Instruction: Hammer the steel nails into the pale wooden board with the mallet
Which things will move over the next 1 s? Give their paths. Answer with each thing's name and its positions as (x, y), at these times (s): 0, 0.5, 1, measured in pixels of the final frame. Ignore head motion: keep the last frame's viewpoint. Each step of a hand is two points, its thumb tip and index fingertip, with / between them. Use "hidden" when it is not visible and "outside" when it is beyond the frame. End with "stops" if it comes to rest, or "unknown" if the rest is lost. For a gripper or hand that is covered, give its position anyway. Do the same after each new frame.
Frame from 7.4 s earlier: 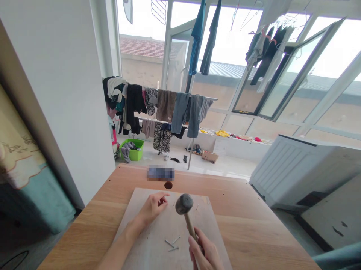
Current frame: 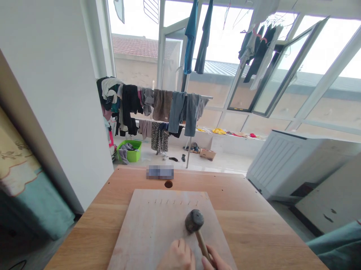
left hand: (192, 252)/(187, 256) (154, 201)/(156, 202) (148, 201)/(150, 202)

